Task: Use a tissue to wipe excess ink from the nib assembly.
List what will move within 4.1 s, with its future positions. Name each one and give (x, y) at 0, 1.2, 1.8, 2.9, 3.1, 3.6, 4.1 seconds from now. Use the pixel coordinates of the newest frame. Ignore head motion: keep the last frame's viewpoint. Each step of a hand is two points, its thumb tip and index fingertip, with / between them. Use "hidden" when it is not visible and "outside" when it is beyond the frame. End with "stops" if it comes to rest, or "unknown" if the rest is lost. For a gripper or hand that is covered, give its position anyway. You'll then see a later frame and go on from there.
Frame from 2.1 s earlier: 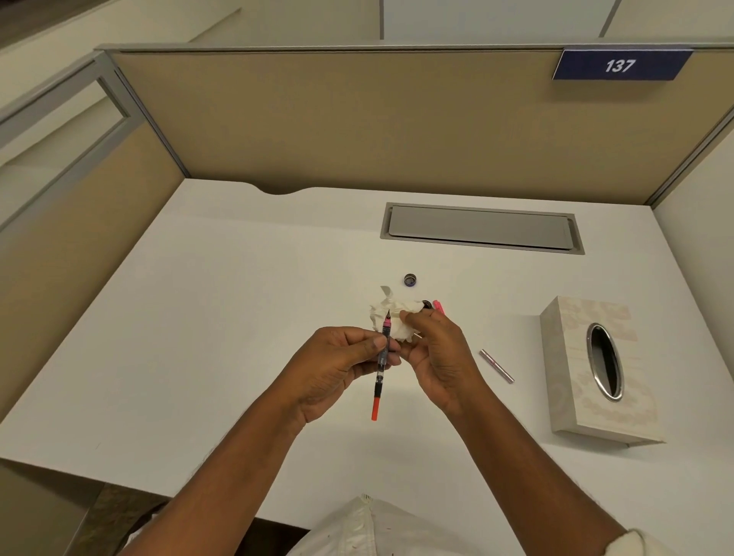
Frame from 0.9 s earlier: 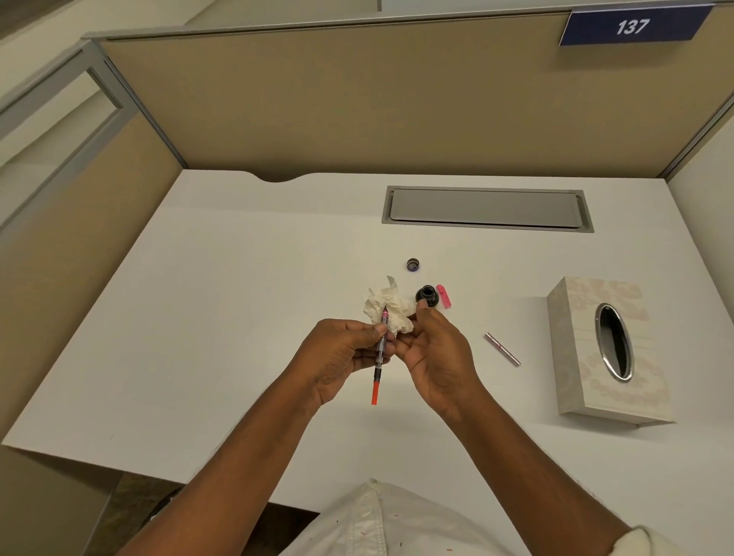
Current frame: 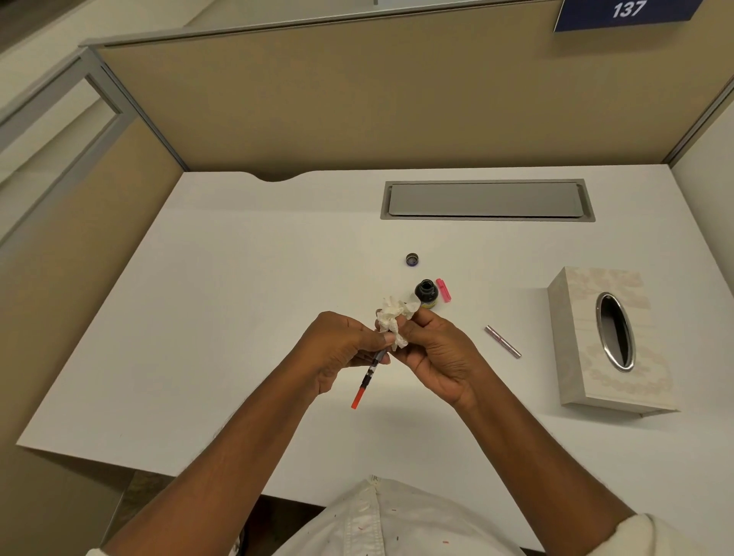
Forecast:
fountain pen nib assembly with orange-tipped converter: (373, 366) (395, 368) (402, 363) (422, 344) (428, 341) (432, 337) (429, 327)
crumpled white tissue: (395, 318) (412, 328) (432, 316) (439, 304) (421, 304) (425, 304) (422, 296)
left hand: (391, 339)/(384, 348) (411, 348)/(405, 357) (417, 345)/(413, 350) (427, 328)/(431, 325) (430, 329)/(434, 315) (434, 322)/(434, 311) (438, 306)/(435, 301)
right hand: (393, 318)/(383, 307) (410, 331)/(404, 321) (434, 317)/(423, 309) (443, 306)/(444, 300) (425, 305)/(437, 305) (430, 310)/(439, 309) (433, 312)/(433, 304)

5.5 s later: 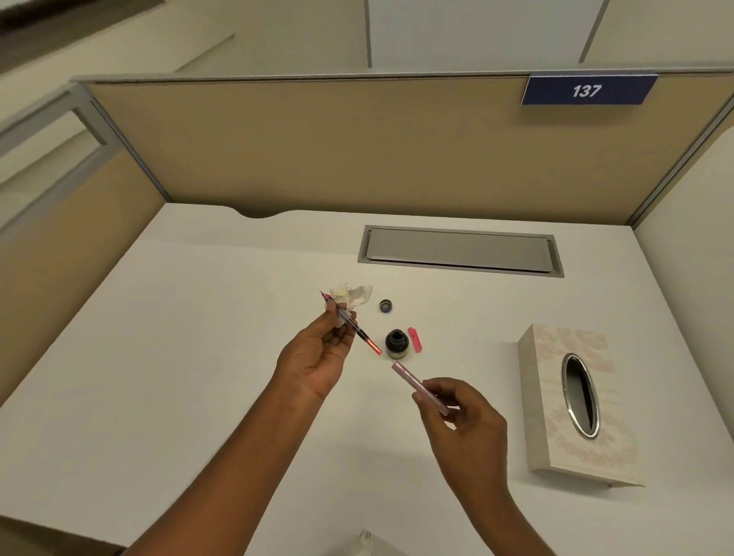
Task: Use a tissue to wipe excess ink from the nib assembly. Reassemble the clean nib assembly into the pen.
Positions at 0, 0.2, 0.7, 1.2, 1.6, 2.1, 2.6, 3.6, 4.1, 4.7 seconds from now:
fountain pen nib assembly with orange-tipped converter: (347, 319) (347, 318) (338, 336) (332, 339) (335, 333) (342, 335) (345, 334) (344, 341) (348, 344) (366, 361)
crumpled white tissue: (350, 299) (348, 297) (343, 319) (342, 324) (347, 321) (353, 325) (356, 324) (355, 332) (361, 334) (372, 359)
metallic pink pen barrel: (420, 387) (409, 385) (399, 390) (379, 378) (374, 375) (378, 376) (381, 375) (377, 381) (382, 388) (382, 394)
left hand: (336, 304)/(344, 304) (333, 302)/(342, 303) (330, 329)/(339, 326) (332, 338)/(339, 333) (337, 337)/(344, 331) (343, 339)/(349, 335) (347, 337)/(351, 334) (348, 347)/(352, 342) (353, 351)/(359, 347) (373, 371)/(373, 363)
right hand: (419, 397)/(422, 391) (405, 392)/(409, 385) (395, 391)/(401, 378) (378, 385)/(385, 380) (407, 370)/(375, 387) (402, 376)/(384, 390) (410, 374)/(390, 397) (396, 389)/(389, 405) (385, 402)/(394, 404) (384, 405)/(384, 401)

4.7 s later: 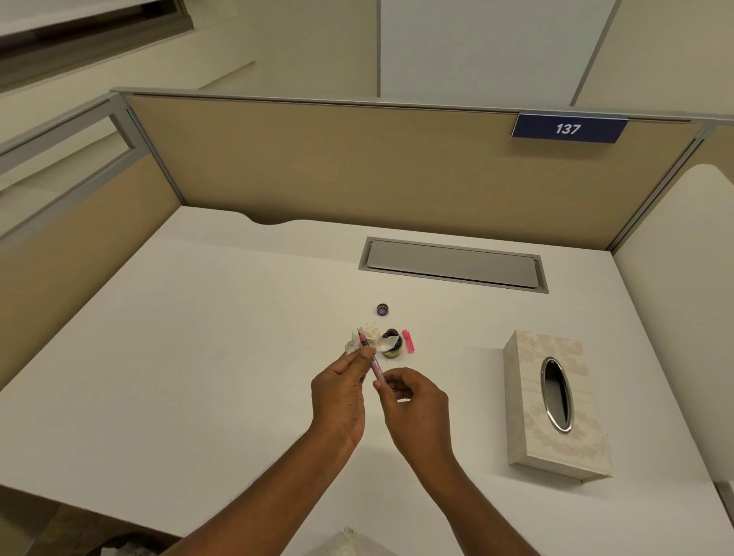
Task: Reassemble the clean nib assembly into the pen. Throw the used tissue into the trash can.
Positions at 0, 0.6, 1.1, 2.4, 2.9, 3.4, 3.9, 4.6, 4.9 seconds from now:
fountain pen nib assembly with orange-tipped converter: (365, 342) (405, 329) (397, 332) (399, 345) (427, 370) (426, 376) stops
crumpled white tissue: (370, 340) (372, 333) (372, 329) (363, 329) (343, 336) (316, 341) (312, 337) (307, 337) (299, 348)
metallic pink pen barrel: (377, 369) (416, 349) (418, 352) (412, 367) (438, 390) (438, 393) (438, 394) (437, 396) (423, 404)
left hand: (371, 351)/(371, 345) (372, 342)/(374, 347) (373, 343)/(345, 360) (353, 333)/(330, 344) (328, 338)/(326, 330) (304, 346)/(296, 334) (301, 344)/(292, 331) (296, 344)/(288, 332) (290, 359)/(278, 345)
right hand: (379, 380)/(379, 377) (416, 365)/(415, 361) (417, 366)/(419, 357) (415, 383)/(415, 378) (438, 399)/(439, 396) (441, 404)/(437, 400) (436, 405)/(441, 397) (428, 404)/(441, 398) (409, 384)/(416, 374)

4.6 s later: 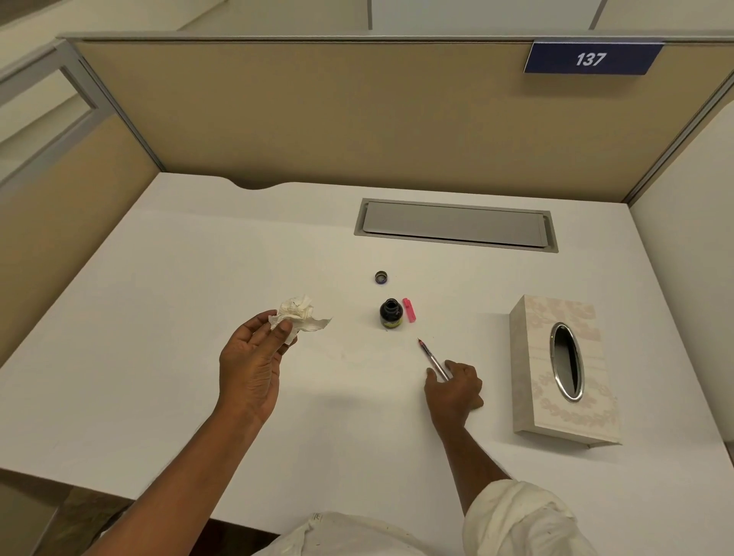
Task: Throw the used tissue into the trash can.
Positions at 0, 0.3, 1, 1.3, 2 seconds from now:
crumpled white tissue: (297, 316) (289, 328) (100, 488) (29, 553) outside
metallic pink pen barrel: (440, 368) (425, 379) (378, 413) hidden hidden
left hand: (285, 325)/(275, 312) (280, 341)/(265, 326) (85, 509)/(82, 503) outside outside
right hand: (430, 374)/(444, 368) (411, 357)/(417, 346) (94, 496)/(92, 498) (24, 555)/(35, 542) (95, 544)/(91, 543)

